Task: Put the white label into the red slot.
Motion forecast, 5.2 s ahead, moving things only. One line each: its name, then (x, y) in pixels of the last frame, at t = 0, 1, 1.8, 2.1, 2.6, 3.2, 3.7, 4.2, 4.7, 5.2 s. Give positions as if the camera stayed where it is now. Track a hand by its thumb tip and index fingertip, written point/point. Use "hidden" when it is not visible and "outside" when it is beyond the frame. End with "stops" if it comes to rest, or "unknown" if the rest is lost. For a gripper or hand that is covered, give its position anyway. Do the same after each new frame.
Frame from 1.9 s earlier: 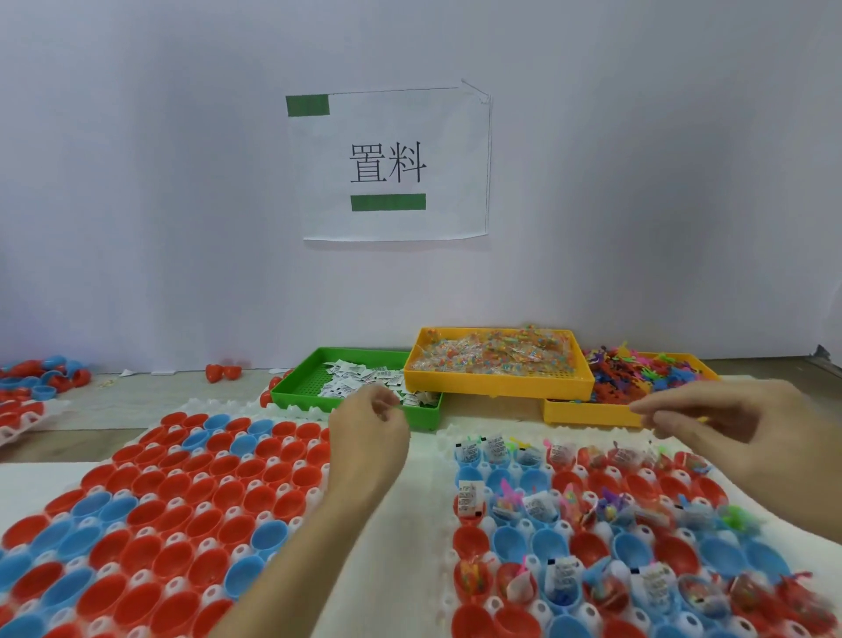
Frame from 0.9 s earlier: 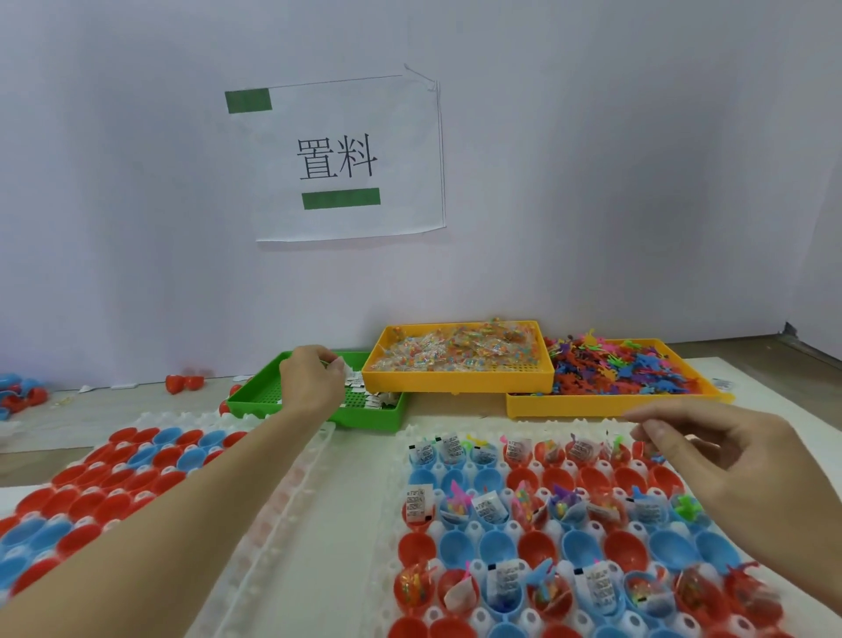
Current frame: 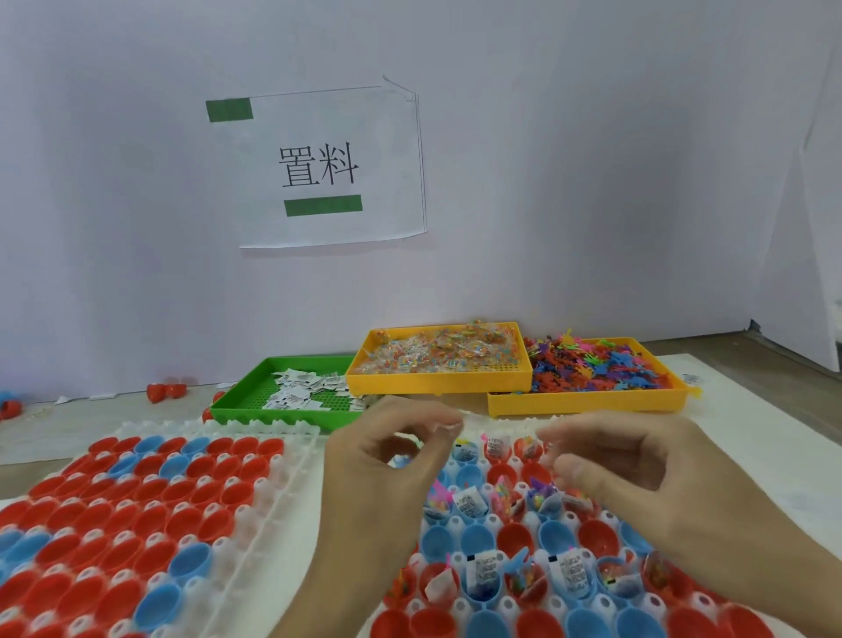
white label: (447, 426) (518, 488) (526, 494) (529, 488) (570, 450) (535, 507) (464, 495) (405, 534) (394, 579) (396, 578)
white label: (447, 426) (510, 485) (468, 462) (468, 462) (349, 456) (321, 468) stops
left hand: (453, 429)/(469, 421) (505, 490)/(515, 468) (472, 467)/(475, 452) (472, 474)/(481, 451) (344, 450)/(331, 446) (469, 481)/(469, 472) (449, 494)/(453, 492) (400, 528)/(401, 534) (402, 575)/(391, 563) (407, 578)/(395, 553)
right hand: (569, 482)/(533, 421) (528, 487)/(504, 479) (539, 471)/(518, 477) (539, 465)/(519, 459) (585, 437)/(569, 438) (537, 502)/(523, 492) (516, 519)/(496, 502) (539, 495)/(510, 483) stops

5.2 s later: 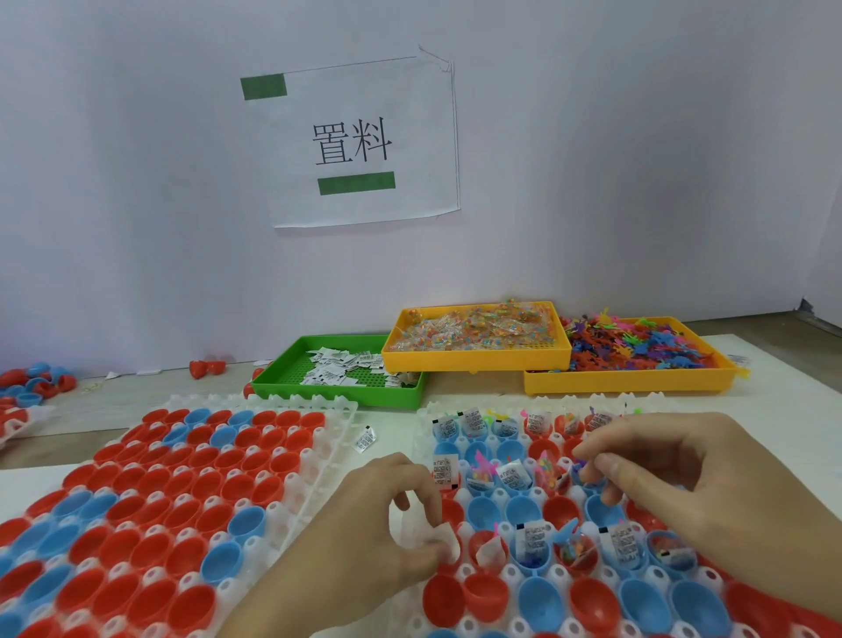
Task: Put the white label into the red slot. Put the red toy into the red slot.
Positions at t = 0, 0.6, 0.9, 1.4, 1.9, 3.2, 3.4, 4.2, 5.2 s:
left hand: (456, 543)/(444, 519) (451, 519)/(444, 514) (458, 530)/(452, 520) (395, 439)/(408, 431) (366, 420)/(389, 424) (378, 427)/(399, 423) (378, 429)/(399, 423) (394, 434)/(415, 433) (391, 427)/(410, 432)
right hand: (593, 463)/(566, 450) (595, 460)/(568, 447) (596, 460)/(569, 447) (628, 377)/(612, 372) (573, 357)/(576, 345) outside outside (625, 462)/(592, 463) (462, 313)/(471, 334)

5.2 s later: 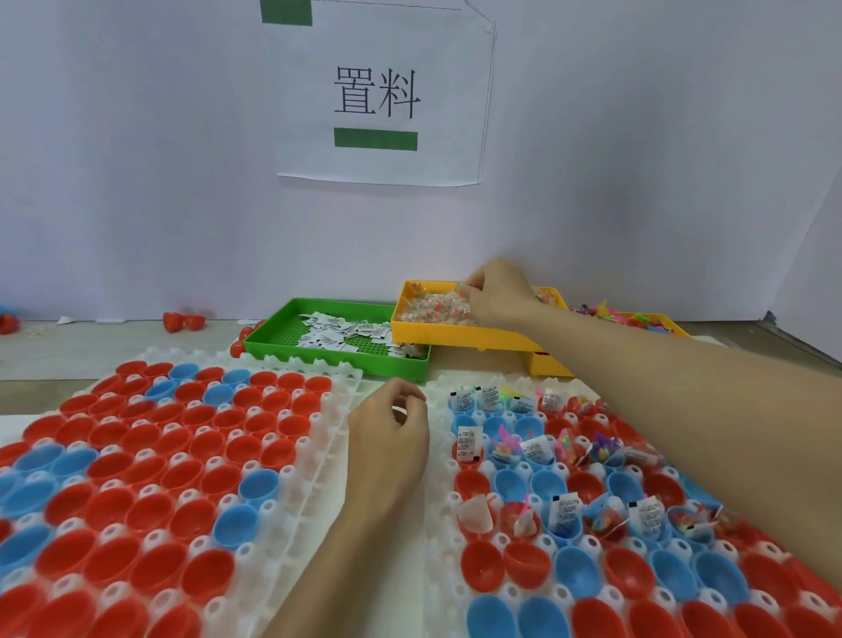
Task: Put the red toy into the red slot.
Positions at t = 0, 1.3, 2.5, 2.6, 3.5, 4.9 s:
small clear packet: (460, 292) outside outside stops
white label: hidden hidden hidden hidden (351, 327) (700, 394)
left hand: (409, 397)/(430, 402) (405, 399)/(427, 398) (408, 400)/(430, 398) (404, 401)/(425, 399) (335, 331)/(343, 322) (656, 402)/(638, 407)
right hand: (475, 290)/(484, 311) outside unknown

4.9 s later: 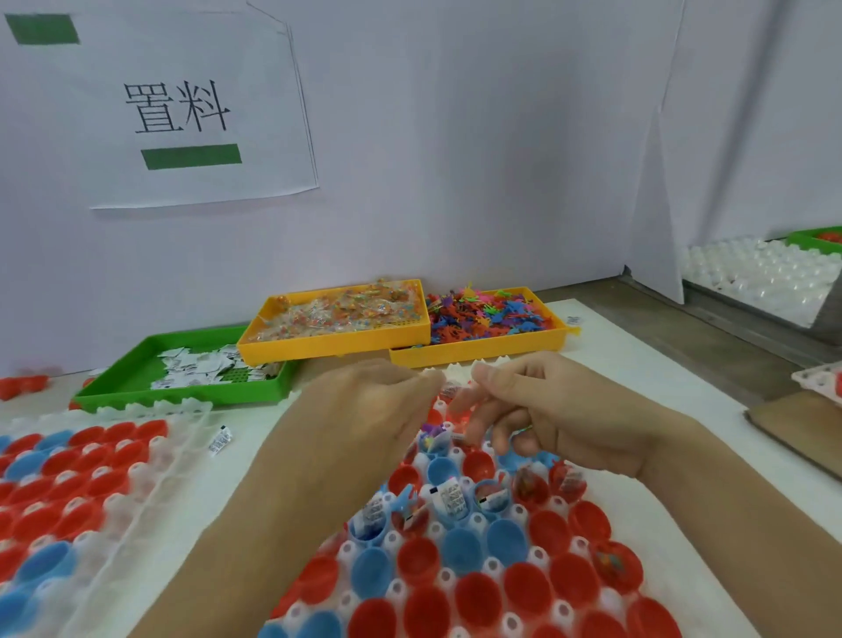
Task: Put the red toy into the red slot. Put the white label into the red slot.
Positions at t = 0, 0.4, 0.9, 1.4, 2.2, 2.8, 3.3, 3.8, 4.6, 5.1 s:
white label: (455, 376) (466, 393) (487, 393) (628, 578) (613, 559) (604, 554) stops
small yellow toy: hidden hidden hidden hidden hidden hidden hidden (470, 293) (474, 275) (502, 367)
left hand: (426, 391)/(421, 396) (476, 404)/(481, 379) (369, 371)/(377, 359) (207, 464)/(235, 448) (209, 483)/(236, 470) (237, 472)/(256, 451) (245, 458)/(268, 431) (267, 420)/(276, 405) (271, 420)/(283, 428) (266, 406)/(282, 406)
right hand: (470, 367)/(453, 416) (472, 388)/(465, 402) (490, 388)/(484, 387) (641, 579)/(637, 591) (603, 559)/(581, 562) (573, 438)/(547, 387) (486, 310)/(476, 304) (475, 289)/(474, 273) (475, 258)/(467, 254) (499, 351)/(480, 329)

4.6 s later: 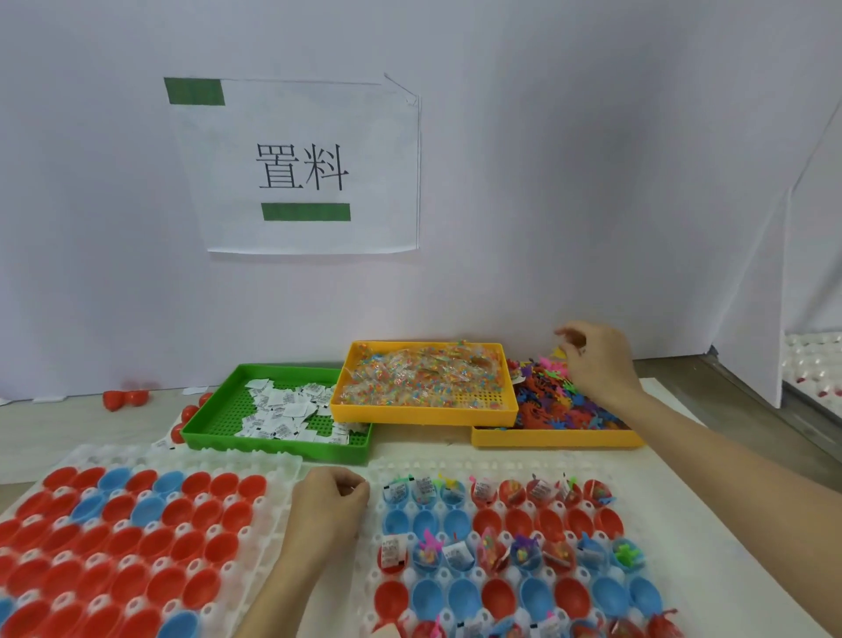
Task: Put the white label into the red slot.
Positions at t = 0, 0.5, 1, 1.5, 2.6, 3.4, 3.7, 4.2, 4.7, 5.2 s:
small yellow toy: (560, 353) (614, 509) (632, 632) outside outside stops
small clear packet: hidden hidden hidden hidden hidden (456, 354) (459, 353) (539, 438) outside outside
left hand: (357, 489)/(371, 503) (356, 476)/(371, 479) (344, 499)/(361, 486) (343, 510)/(364, 493) stops
right hand: (567, 340)/(557, 333) (615, 497)/(603, 478) (634, 616)/(629, 607) outside (472, 376)/(472, 368) (466, 349)/(465, 375) (471, 356)/(470, 369) (551, 436)/(548, 434) outside outside

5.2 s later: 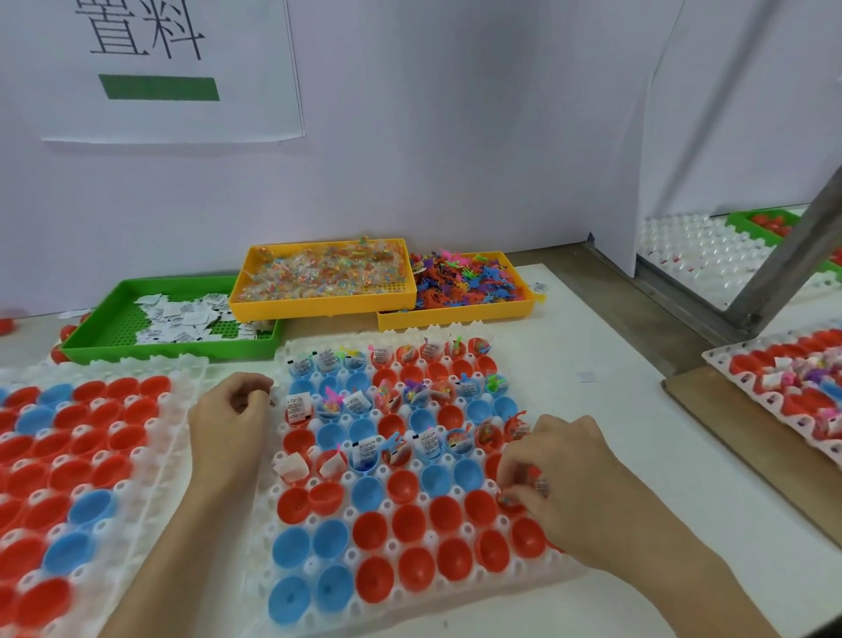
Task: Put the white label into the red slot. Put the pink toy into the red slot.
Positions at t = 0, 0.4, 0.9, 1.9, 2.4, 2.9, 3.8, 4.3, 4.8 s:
white label: hidden hidden hidden hidden hidden (184, 309) (481, 423) (514, 495) (511, 501)
right hand: (497, 481)/(496, 488) (497, 469)/(489, 473) (386, 298)/(373, 295) (308, 265)/(299, 263) (193, 308)/(183, 285) (188, 299)/(184, 303) (478, 411)/(475, 413) (506, 472)/(510, 484) (492, 479)/(496, 476)

